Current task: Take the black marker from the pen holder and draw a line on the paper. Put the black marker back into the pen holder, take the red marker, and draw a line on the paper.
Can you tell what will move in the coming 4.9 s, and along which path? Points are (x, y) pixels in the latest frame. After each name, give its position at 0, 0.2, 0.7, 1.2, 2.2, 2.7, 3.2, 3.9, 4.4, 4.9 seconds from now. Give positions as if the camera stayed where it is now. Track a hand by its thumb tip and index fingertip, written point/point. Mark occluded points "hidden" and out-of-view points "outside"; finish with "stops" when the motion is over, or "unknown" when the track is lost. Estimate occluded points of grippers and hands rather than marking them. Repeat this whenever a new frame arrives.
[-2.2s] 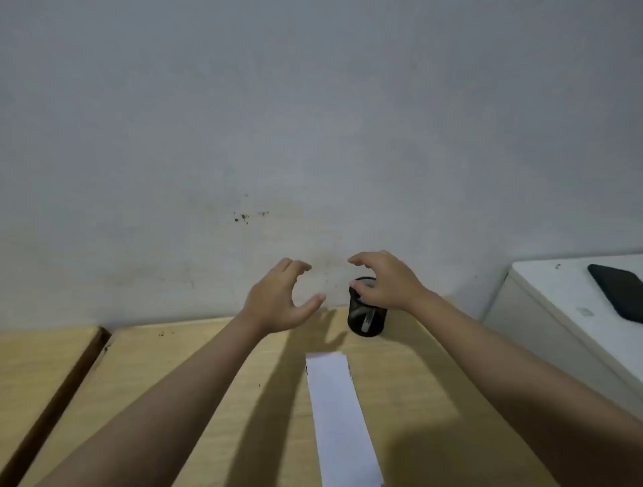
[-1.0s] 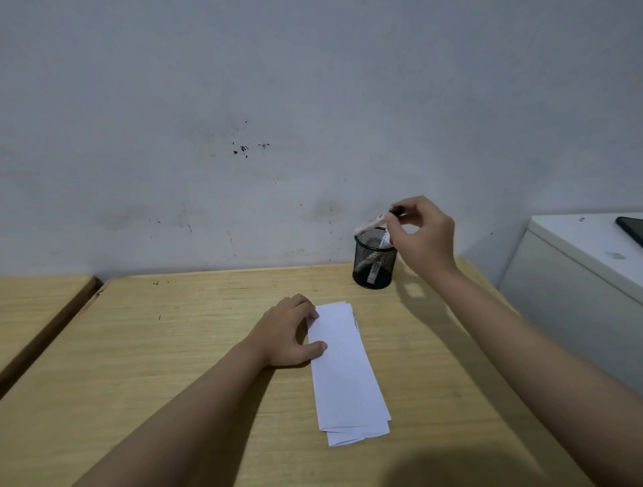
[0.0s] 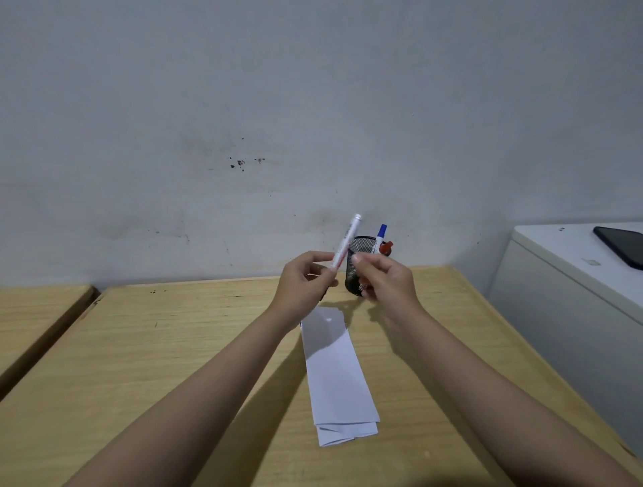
white marker with black tip: (343, 248) (360, 253) (366, 260) (417, 230) (366, 263) (350, 296) (340, 306) (336, 307) (345, 303) (347, 298)
left hand: (335, 268)/(338, 257) (338, 271)/(337, 270) (331, 276)/(328, 295) (283, 283)/(285, 304) (293, 300)/(293, 272) (315, 340)/(304, 320) (313, 363)/(303, 314) (312, 367)/(303, 313) (295, 300)/(293, 289) (295, 289)/(297, 283)
right hand: (352, 257)/(351, 258) (351, 244)/(353, 261) (345, 257)/(342, 277) (403, 221)/(390, 234) (347, 263)/(344, 277) (324, 287)/(326, 289) (321, 305)/(318, 308) (315, 312)/(315, 315) (325, 299)/(324, 304) (327, 296)/(326, 298)

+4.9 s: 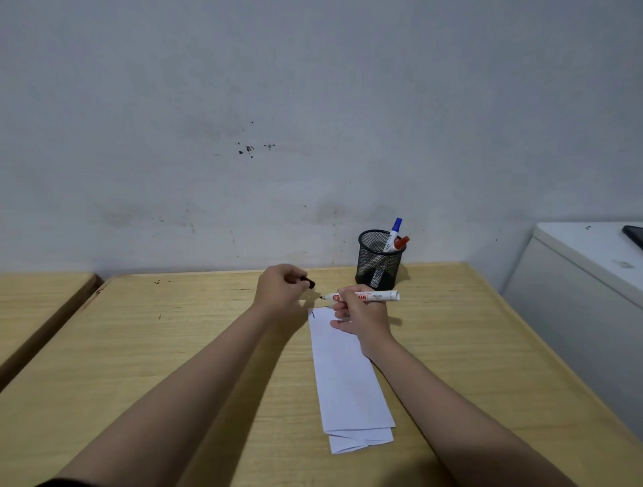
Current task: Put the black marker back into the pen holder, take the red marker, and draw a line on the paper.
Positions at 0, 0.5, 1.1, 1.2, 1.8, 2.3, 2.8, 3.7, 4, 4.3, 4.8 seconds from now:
white marker with black tip: (362, 296) (366, 277) (378, 260) (355, 250) (387, 239) (357, 250) (395, 211) (377, 246) stops
white marker with red tip: (381, 258) (381, 258) (381, 258) (381, 258) (381, 258) (381, 258) (381, 258) (397, 227) (403, 216) (395, 210) (367, 236)
black marker cap: (307, 282) (315, 271) (327, 264) (354, 296) (345, 260) (334, 221) (405, 177) (386, 220) stops
red marker cap: (401, 242) (401, 242) (401, 242) (401, 242) (401, 242) (401, 242) (401, 242) (418, 212) (424, 202) (394, 228) (335, 280)
left hand: (305, 284)/(307, 278) (311, 272)/(313, 265) (323, 267)/(325, 264) (341, 296)/(344, 292) (348, 265)/(345, 259) (342, 227)/(339, 212) (377, 247)/(363, 228) (378, 245)/(365, 235) (378, 241)/(364, 231) (381, 222)/(385, 229) (356, 248)/(364, 238)
right hand: (339, 293)/(338, 295) (342, 270)/(339, 271) (347, 252)/(346, 263) (339, 255)/(343, 268) (359, 225)/(362, 238) (346, 246)/(347, 244) (398, 198)/(400, 171) (395, 244)/(396, 241) (415, 205)/(414, 202) (417, 216)/(424, 214) (366, 222)/(362, 234)

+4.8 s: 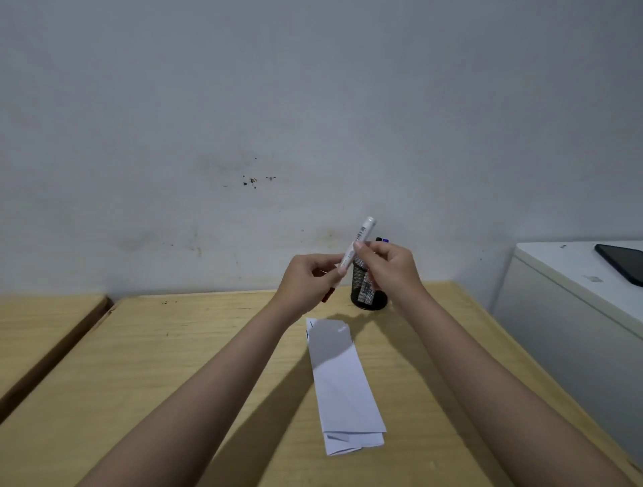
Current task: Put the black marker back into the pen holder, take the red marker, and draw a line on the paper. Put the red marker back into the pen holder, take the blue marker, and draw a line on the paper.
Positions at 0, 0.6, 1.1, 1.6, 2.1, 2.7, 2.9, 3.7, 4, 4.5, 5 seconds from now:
white marker with red tip: (352, 253) (381, 255) (373, 284) (362, 296) (350, 312) (343, 316) (343, 316) (352, 308) (354, 293) (364, 278) (343, 269)
red marker cap: (328, 294) hidden hidden (297, 314) (297, 312) (297, 312) (297, 312) (302, 307) (309, 296) (319, 283) (311, 269)
left hand: (346, 265)/(352, 257) (316, 290)/(319, 309) (296, 314)/(298, 306) (308, 319)/(307, 308) (318, 343)/(308, 325) (316, 342)/(306, 325) (316, 342)/(307, 325) (297, 306)/(299, 301) (304, 299)/(305, 293) (317, 286)/(321, 279) (309, 269)/(311, 265)
right hand: (355, 243)/(352, 253) (381, 244)/(371, 260) (362, 278)/(357, 291) (339, 292)/(340, 301) (329, 312)/(328, 315) (322, 322)/(324, 326) (325, 322)/(326, 326) (332, 307)/(331, 308) (332, 290)/(333, 291) (334, 272)/(334, 279) (371, 261)/(394, 241)

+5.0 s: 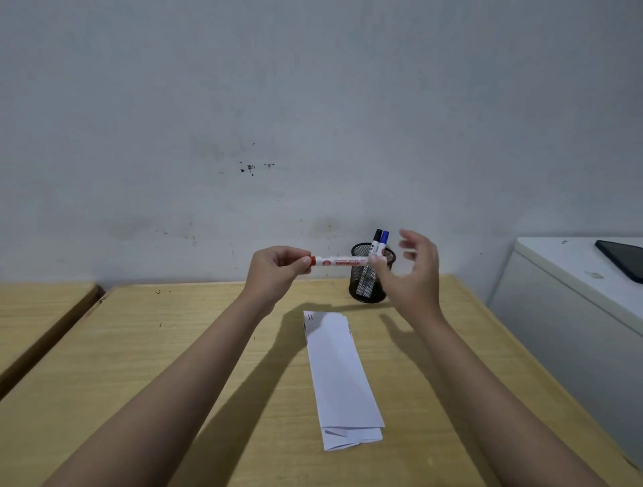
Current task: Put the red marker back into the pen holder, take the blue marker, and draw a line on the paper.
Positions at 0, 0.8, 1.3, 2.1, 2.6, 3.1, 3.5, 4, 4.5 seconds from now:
white marker with red tip: (345, 261) (393, 224) (374, 257) stops
white marker with blue tip: (379, 252) (379, 252) (377, 243) (374, 227) (366, 236) (343, 239) (386, 235) (371, 256) (384, 259)
red marker cap: (310, 261) (406, 206) (375, 233) stops
blue marker cap: (385, 237) (385, 237) (383, 224) (378, 200) (405, 219) (376, 244) (353, 264) (341, 277) (287, 291)
left hand: (309, 261)/(310, 256) (376, 254)/(362, 245) (374, 259)/(358, 246) (377, 258)/(361, 248) (353, 252)/(356, 248) (352, 233)/(344, 239) (358, 270)/(353, 261) (337, 275)/(336, 297) (291, 295)/(290, 296)
right hand: (373, 254)/(396, 234) (394, 226)/(399, 226) (395, 237)/(393, 231) (371, 201)/(376, 206) (401, 217)/(401, 221) (355, 259)/(360, 255) (375, 244)/(374, 249) (364, 252)/(356, 263) (373, 257)/(368, 265)

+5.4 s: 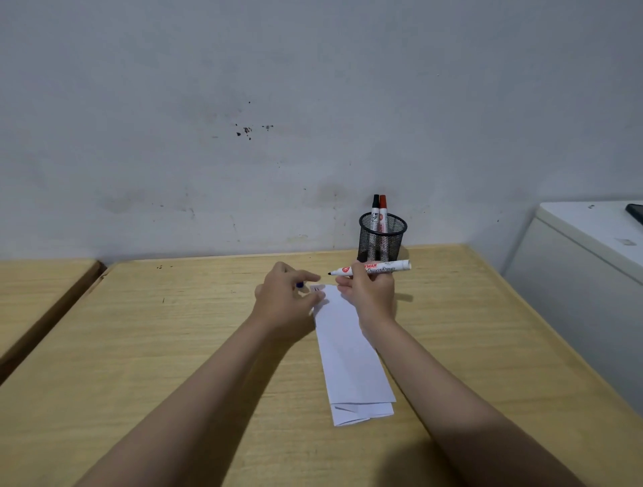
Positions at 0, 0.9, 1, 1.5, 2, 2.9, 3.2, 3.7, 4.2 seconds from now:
white marker with blue tip: (372, 268) (352, 281) (353, 283) (362, 280) (363, 278) (376, 255) (383, 238) (371, 229) (397, 205)
blue marker cap: (299, 284) (299, 279) (299, 279) (299, 279) (305, 274) (329, 260) (337, 245) (349, 214) (408, 172)
left hand: (323, 289)/(322, 278) (321, 306)/(315, 290) (321, 306)/(314, 290) (315, 293)/(307, 270) (305, 273)/(306, 267) (326, 260)/(328, 255) (334, 248)/(336, 243) (355, 210)/(353, 203) (391, 229)/(367, 214)
right hand: (354, 265)/(349, 269) (334, 287)/(335, 289) (333, 287)/(335, 288) (341, 282)/(340, 282) (343, 277)/(342, 277) (349, 250)/(348, 254) (359, 233)/(365, 232) (365, 228)/(368, 228) (399, 194)/(403, 195)

